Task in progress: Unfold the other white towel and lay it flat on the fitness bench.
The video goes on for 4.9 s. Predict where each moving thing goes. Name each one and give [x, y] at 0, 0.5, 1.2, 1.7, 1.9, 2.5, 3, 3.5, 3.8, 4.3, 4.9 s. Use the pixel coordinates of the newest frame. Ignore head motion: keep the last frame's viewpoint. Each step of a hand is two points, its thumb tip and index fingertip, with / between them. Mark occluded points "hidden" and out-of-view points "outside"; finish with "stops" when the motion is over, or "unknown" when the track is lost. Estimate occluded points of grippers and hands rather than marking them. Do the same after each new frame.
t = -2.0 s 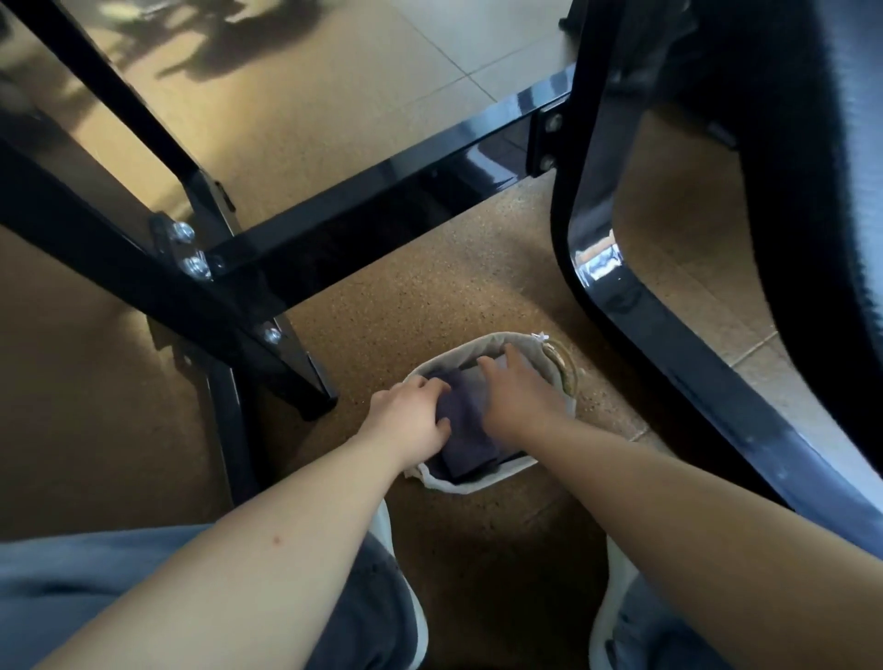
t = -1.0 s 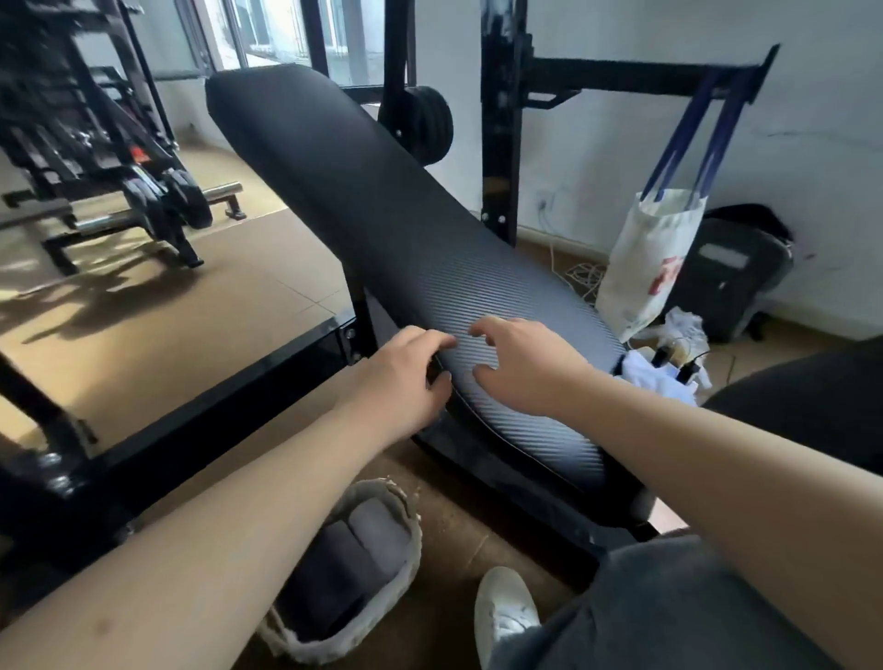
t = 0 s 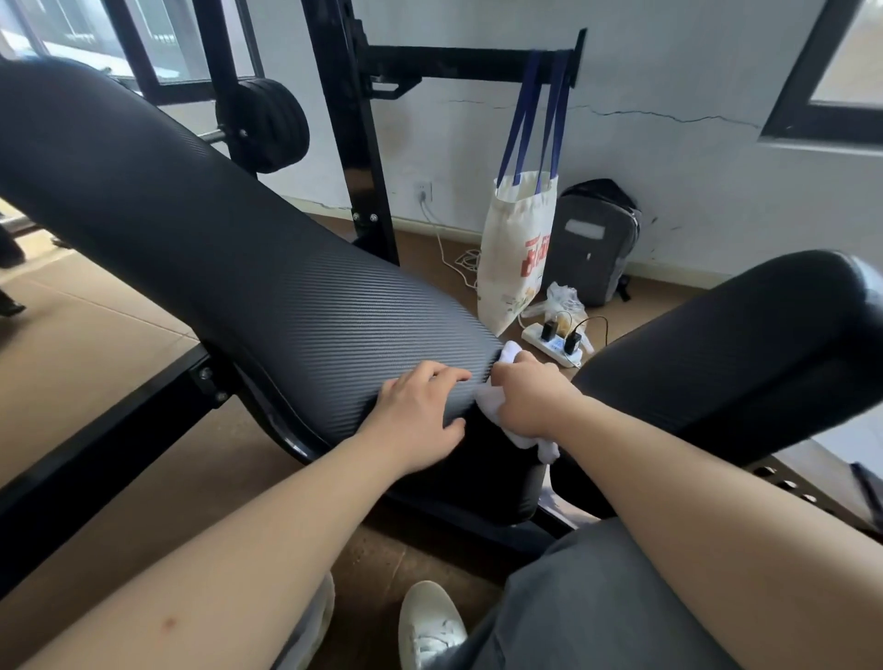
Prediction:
white towel: [508, 401] [445, 365] [439, 386] [421, 391] [419, 390] [378, 392] [310, 431] [240, 419] [216, 432] [294, 272] [297, 142]
left hand: [463, 415]/[466, 366] [419, 351]/[406, 344] [424, 345]/[384, 300] [381, 340]/[376, 358] [411, 342]/[386, 299] [306, 275]/[311, 243] [234, 218]/[239, 213] [46, 211]/[57, 216] outside outside outside
right hand: [502, 398]/[494, 384] [444, 398]/[435, 319] [455, 317]/[440, 313] [441, 329]/[426, 294] [423, 297]/[409, 286] [393, 311]/[396, 318] [326, 308]/[320, 295] [418, 244]/[401, 263] [405, 128]/[383, 140] outside outside

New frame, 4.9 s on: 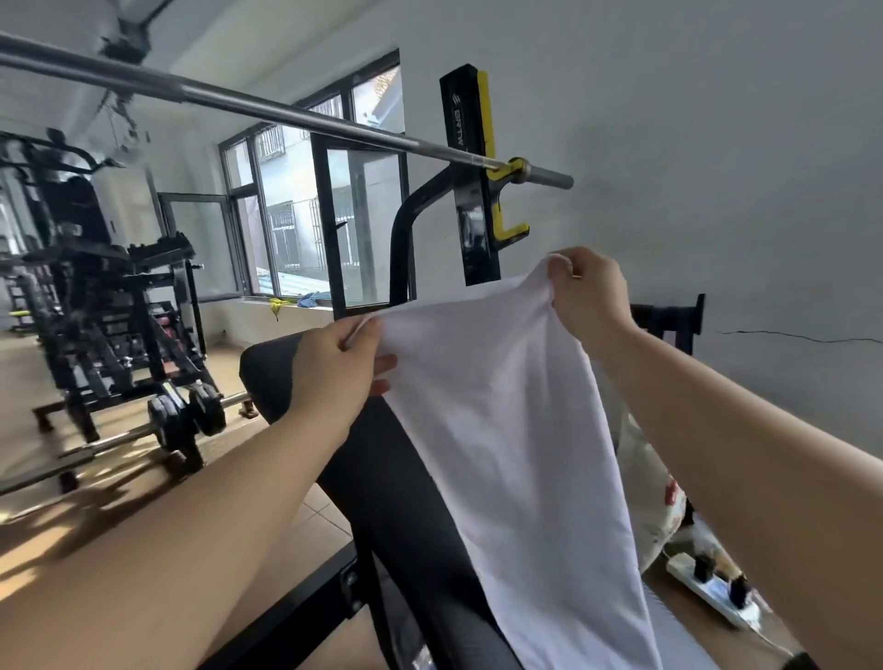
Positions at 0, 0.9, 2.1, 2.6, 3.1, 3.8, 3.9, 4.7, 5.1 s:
white towel: [524, 463] [394, 456] [429, 487] [429, 487] [445, 506] [437, 500] [433, 493] [416, 478] [415, 461]
left hand: [370, 315]/[374, 309] [281, 385]/[285, 389] [358, 431]/[368, 413] [476, 506]/[483, 485] [542, 632]/[552, 606] [557, 633]/[545, 628] [542, 585]/[532, 585] [469, 515]/[485, 501] [455, 476]/[452, 490]
right hand: [563, 258]/[542, 260] [407, 348]/[399, 349] [447, 409]/[458, 390] [543, 486]/[548, 467] [567, 567]/[583, 573] [577, 579]/[559, 562] [585, 570]/[569, 548] [611, 536]/[598, 541] [595, 496]/[584, 481]

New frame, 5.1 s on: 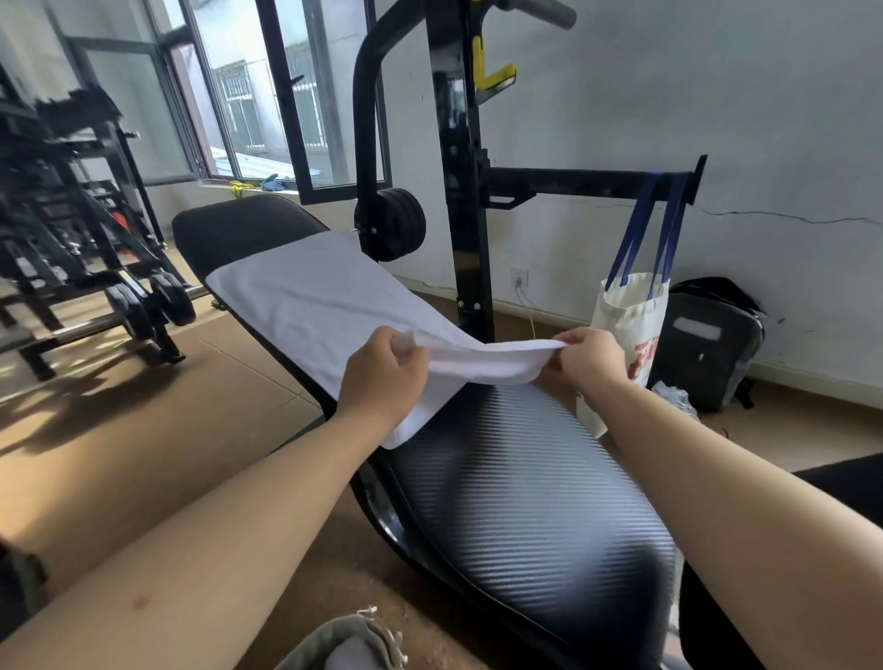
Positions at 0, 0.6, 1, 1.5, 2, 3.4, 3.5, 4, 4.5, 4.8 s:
white towel: [366, 325] [368, 317] [347, 298] [342, 311] [341, 321] [211, 350] [211, 380] [176, 524] [175, 542] [162, 565]
left hand: [412, 341]/[409, 355] [297, 277]/[303, 312] [233, 249]/[245, 286] [221, 261]/[225, 269] [226, 263]/[229, 268] outside outside outside [19, 510]/[27, 498] [26, 533]/[31, 524]
right hand: [560, 364]/[550, 350] [500, 246]/[491, 244] [424, 194]/[419, 191] [381, 212]/[376, 226] [350, 244]/[350, 243] [342, 200]/[337, 211] [341, 225]/[333, 236] [277, 401]/[288, 415] [265, 432]/[248, 425] [261, 473]/[242, 476]

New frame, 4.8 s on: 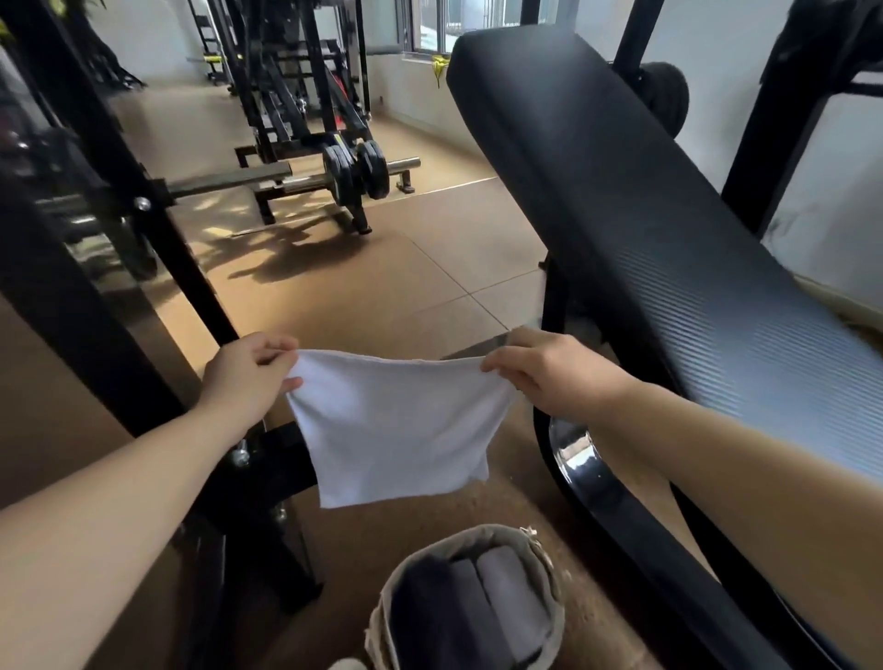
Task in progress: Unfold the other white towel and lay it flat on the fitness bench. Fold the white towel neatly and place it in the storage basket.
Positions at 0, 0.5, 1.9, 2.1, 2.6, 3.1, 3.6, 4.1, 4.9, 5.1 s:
white towel: [397, 426] [408, 442] [433, 432] [452, 456] [471, 457] [460, 470] [472, 453] [460, 453] [452, 449] [461, 453]
left hand: [293, 350]/[298, 343] [308, 367]/[316, 361] [350, 349]/[360, 345] [412, 355]/[416, 351] [459, 374]/[451, 365] [451, 373]/[452, 361] [413, 362]/[426, 363] [401, 416]/[410, 410] [395, 390]/[409, 390] [421, 428]/[433, 402]
right hand: [508, 369]/[487, 365] [519, 387]/[516, 389] [516, 354]/[512, 355] [485, 360]/[484, 362] [467, 363]/[460, 356] [461, 373]/[455, 365] [488, 383]/[474, 374] [492, 396]/[472, 378] [505, 386]/[493, 387] [507, 386]/[502, 386]

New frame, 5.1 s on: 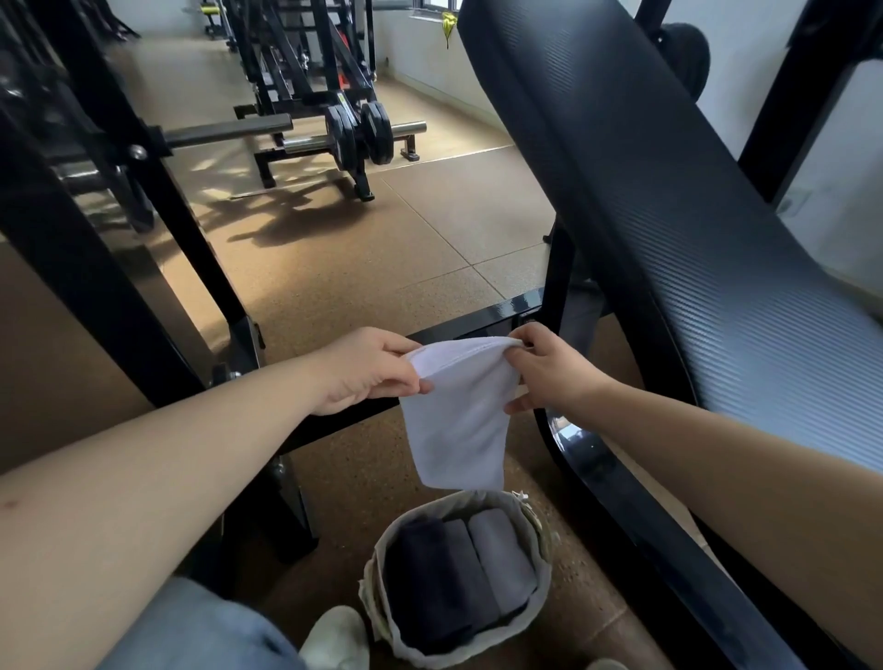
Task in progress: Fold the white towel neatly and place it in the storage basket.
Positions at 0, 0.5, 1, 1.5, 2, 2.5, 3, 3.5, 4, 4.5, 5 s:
white towel: [458, 410] [463, 406] [464, 411] [460, 386] [459, 390] [464, 404] [467, 407] [466, 395] [456, 391] [463, 391] [458, 384]
left hand: [419, 384]/[432, 360] [425, 362]/[426, 361] [418, 372]/[404, 342] [418, 385]/[423, 338] [416, 360]/[417, 351] [426, 362]/[418, 351] [420, 331]/[409, 322] [425, 363]/[432, 331] [433, 373]/[430, 330] [420, 377]/[441, 342] [417, 354]/[422, 330]
right hand: [506, 347]/[501, 347] [494, 382]/[487, 368] [498, 376]/[514, 329] [504, 387]/[495, 342] [510, 372]/[505, 356] [511, 357]/[515, 347] [514, 340]/[514, 328] [503, 357]/[503, 320] [491, 389]/[486, 326] [496, 393]/[493, 328] [521, 366]/[487, 332]

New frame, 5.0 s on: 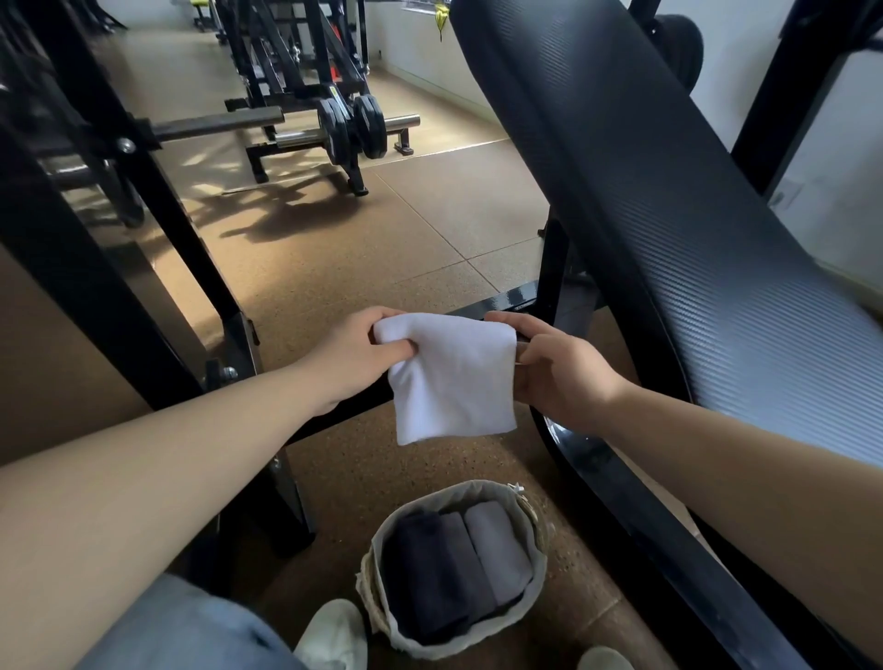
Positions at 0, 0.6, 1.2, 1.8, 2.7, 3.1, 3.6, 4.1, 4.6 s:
white towel: [453, 376] [446, 369] [448, 353] [443, 345] [448, 345] [450, 355] [456, 356] [466, 364] [467, 353]
left hand: [411, 346]/[416, 323] [411, 329]/[411, 315] [404, 318]/[404, 311] [396, 315]/[396, 308] [398, 311]/[397, 303] [399, 320]/[398, 303] [409, 322]/[410, 306] [426, 324]/[426, 304] [417, 334]/[399, 321]
right hand: [515, 357]/[481, 324] [486, 404]/[474, 326] [488, 371]/[492, 330] [500, 383]/[497, 355] [500, 351]/[494, 363] [514, 387]/[498, 377] [533, 318]/[522, 322] [492, 354]/[493, 315] [508, 325]/[516, 295]

